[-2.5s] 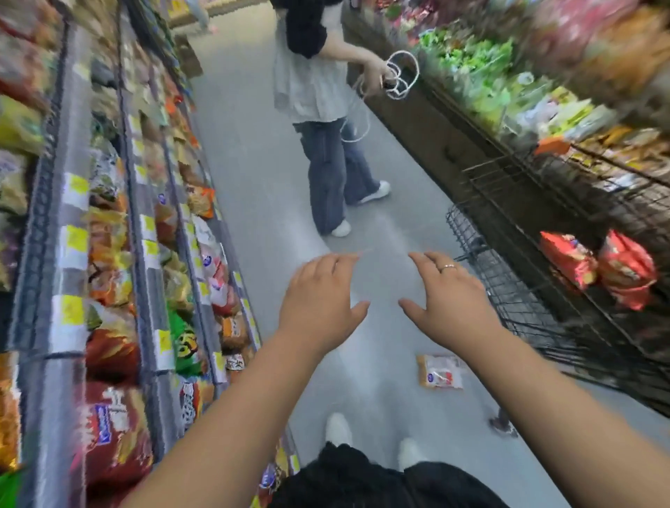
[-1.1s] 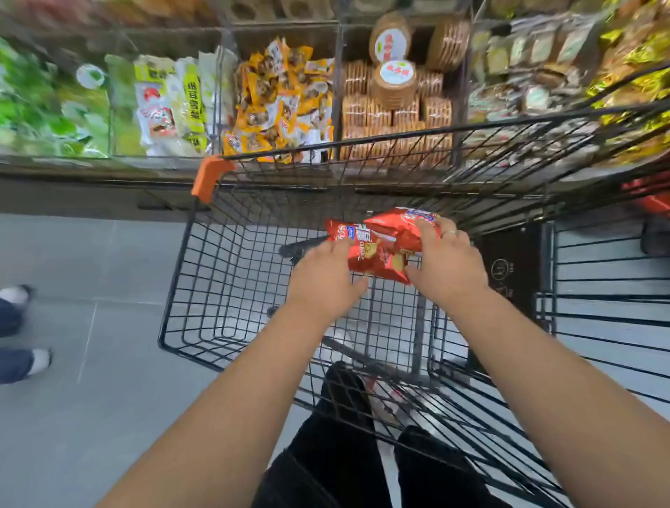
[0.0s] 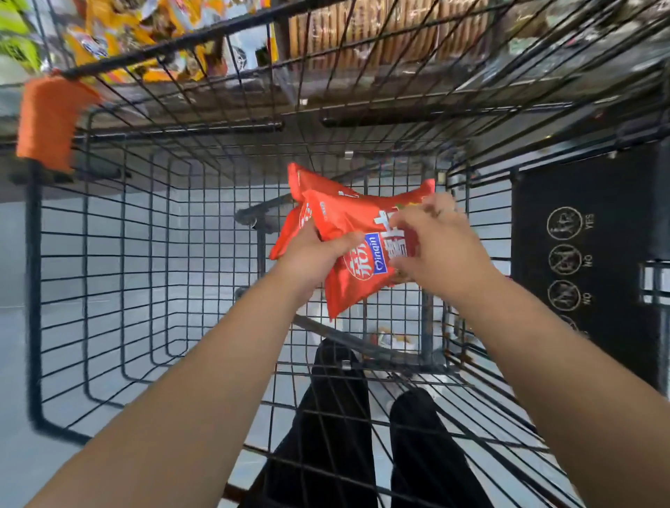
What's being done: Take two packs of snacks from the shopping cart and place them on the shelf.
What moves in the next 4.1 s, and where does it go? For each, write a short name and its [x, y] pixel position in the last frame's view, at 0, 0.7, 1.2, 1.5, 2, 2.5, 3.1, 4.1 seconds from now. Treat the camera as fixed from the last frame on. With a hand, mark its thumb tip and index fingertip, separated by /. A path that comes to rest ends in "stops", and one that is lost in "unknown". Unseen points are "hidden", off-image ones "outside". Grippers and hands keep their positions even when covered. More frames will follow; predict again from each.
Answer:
red Qinqin potato chip bag: [363, 243] [407, 256] [412, 261] [420, 252] [414, 259] [600, 280] hidden hidden
red Qinqin potato chip bag: [304, 204] [329, 216] [332, 211] [318, 251] [319, 248] [313, 238] hidden hidden
left hand: [365, 235]/[352, 220] [324, 236]/[321, 252] [338, 209]/[317, 209] [318, 227]/[300, 221] [340, 255]/[307, 222] [363, 254]/[329, 151] unknown
right hand: [388, 264]/[388, 206] [401, 271]/[404, 240] [409, 265]/[411, 241] [406, 246]/[419, 229] [406, 270]/[423, 239] outside unknown

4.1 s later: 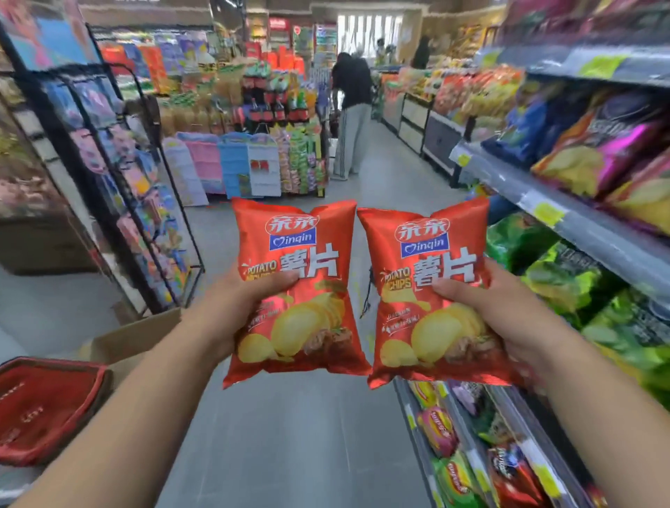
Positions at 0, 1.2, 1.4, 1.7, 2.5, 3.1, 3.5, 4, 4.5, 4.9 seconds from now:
red Qinqin potato chip bag: [435, 293] outside outside outside outside outside outside outside stops
red Qinqin potato chip bag: [295, 290] [572, 188] [597, 185] outside [620, 195] [626, 198] [629, 196] [658, 184] outside outside
left hand: [302, 277]/[305, 255] [581, 170]/[605, 175] [608, 172]/[634, 172] outside [635, 185]/[650, 181] [634, 180]/[656, 187] [641, 187]/[660, 181] [668, 172]/outside outside outside
right hand: [436, 284]/[438, 259] outside outside outside outside outside outside outside [643, 200]/outside [665, 200]/outside

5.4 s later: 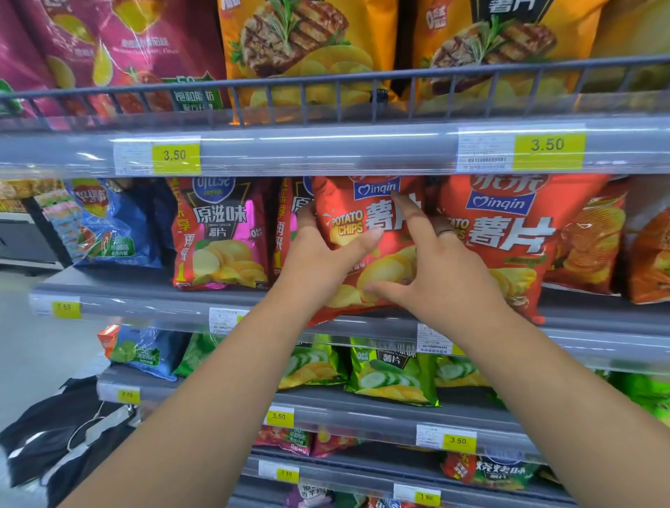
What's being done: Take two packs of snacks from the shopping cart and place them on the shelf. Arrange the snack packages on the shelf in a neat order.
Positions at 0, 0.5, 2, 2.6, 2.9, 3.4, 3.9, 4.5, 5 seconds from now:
red Qinqin potato chip bag: [505, 239] [525, 235] [498, 230] [499, 235] [507, 237] [495, 239] [526, 237] hidden hidden
red Qinqin potato chip bag: [366, 239] [394, 232] [368, 227] [367, 233] [365, 235] [366, 234] [360, 247] stops
left hand: [372, 223]/[337, 203] [394, 223]/[358, 197] [362, 217]/[322, 182] [377, 230]/[311, 187] [392, 262]/[322, 191] [405, 266]/[332, 197] [351, 250]/[318, 206] [124, 321]/[85, 264] [90, 285]/[73, 239]
right hand: [370, 279]/[396, 195] [480, 244]/[567, 181] [464, 241]/[547, 167] [476, 243]/[548, 167] [482, 246]/[560, 170] [467, 252]/[551, 181] [415, 263]/[415, 239] [180, 307]/[175, 264] [137, 270]/[139, 238]

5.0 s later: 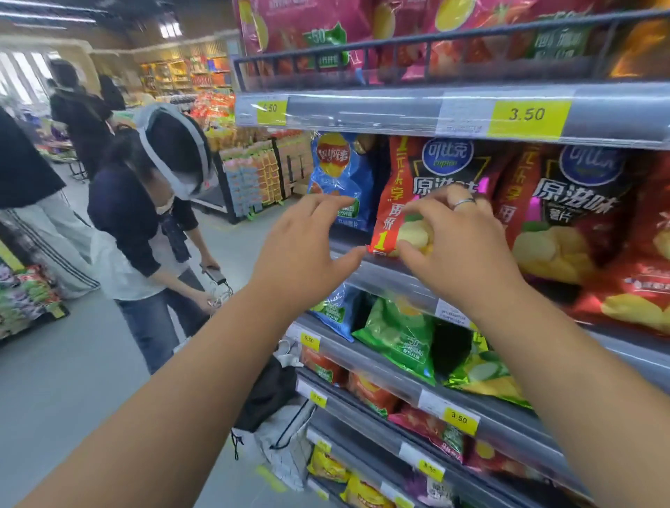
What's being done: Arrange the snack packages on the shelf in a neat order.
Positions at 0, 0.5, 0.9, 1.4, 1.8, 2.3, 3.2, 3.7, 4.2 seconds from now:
blue Lay's chip bag: [343, 180] [343, 180] [338, 180] [341, 183] [343, 182] [329, 181] stops
pink and black Copico chip bag: [434, 199] [434, 199] [434, 199] [434, 199] [434, 199] [434, 199] [415, 193] [396, 192] [408, 191]
left hand: [364, 243]/[351, 195] [361, 196]/[347, 163] [340, 168]/[311, 146] [330, 133]/[326, 147] [336, 185]/[328, 171] [329, 182]/[302, 148] [401, 212]/[386, 152] [378, 202]/[360, 139] [395, 207]/[377, 147]
right hand: [402, 236]/[404, 204] [402, 220]/[409, 196] [335, 170]/[361, 141] [339, 186]/[368, 178] [335, 202]/[374, 179] [344, 185]/[361, 159] [418, 208]/[453, 150] [401, 202]/[435, 148] [418, 204]/[452, 155]

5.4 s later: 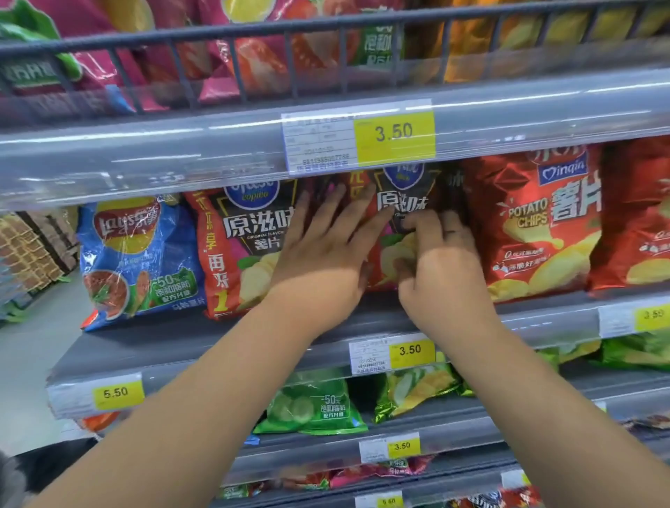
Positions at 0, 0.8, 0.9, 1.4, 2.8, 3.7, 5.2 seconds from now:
red Qinqin potato chip bag: [639, 215] [639, 215] [639, 215] [639, 215] [639, 215] [639, 215] [585, 212]
red Qinqin potato chip bag: [536, 218] [536, 218] [536, 218] [536, 218] [499, 216] [481, 214] [464, 213]
pink and black Copico chip bag: [396, 220] [391, 219] [391, 219] [375, 224] [355, 233] stops
left hand: [364, 260]/[377, 201] [368, 267]/[357, 224] [374, 258]/[357, 222] [339, 297]/[339, 237] [503, 241]/[474, 197] [519, 257]/[532, 183] [493, 210]/[438, 201]
right hand: [412, 271]/[408, 229] [394, 227]/[410, 165] [382, 229]/[417, 160] [369, 234]/[399, 175] [544, 228]/[577, 168] [669, 206]/[669, 181] [637, 219]/outside

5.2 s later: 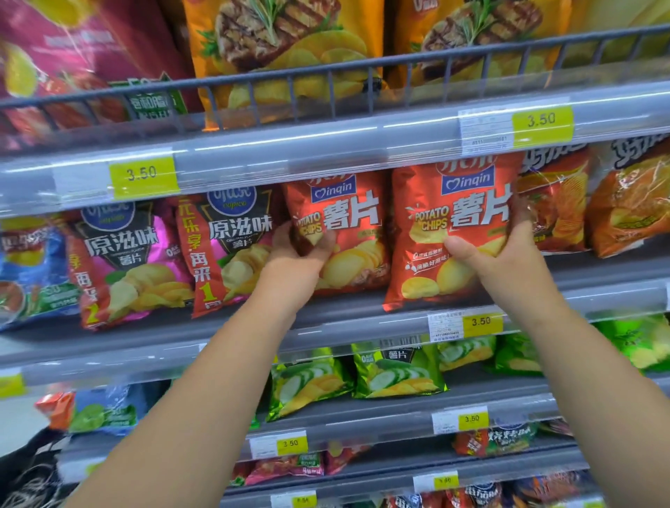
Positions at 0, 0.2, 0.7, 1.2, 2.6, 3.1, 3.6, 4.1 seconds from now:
red Qinqin potato chip bag: [455, 227] [452, 228] [447, 229] [431, 227] [448, 228] stops
red Qinqin potato chip bag: [340, 228] [339, 229] [338, 229] [325, 234] stops
red-orange Haoyouqu chip bag: [555, 199] [555, 199] [555, 199] [555, 199] [627, 186] outside [649, 181] [619, 186]
left hand: [333, 228]/[303, 219] [334, 230]/[307, 222] [363, 246]/[310, 197] [414, 275]/[419, 207] [589, 271]/[577, 207] [582, 238]/[564, 187] [580, 237]/[548, 189] [557, 187]/[479, 191]
right hand: [446, 236]/[496, 192] [439, 235]/[489, 193] [449, 230]/[484, 197] [438, 228]/[469, 194] [565, 212]/[572, 199] [545, 226]/[588, 174] [559, 226]/[577, 186] [562, 229]/[571, 192]

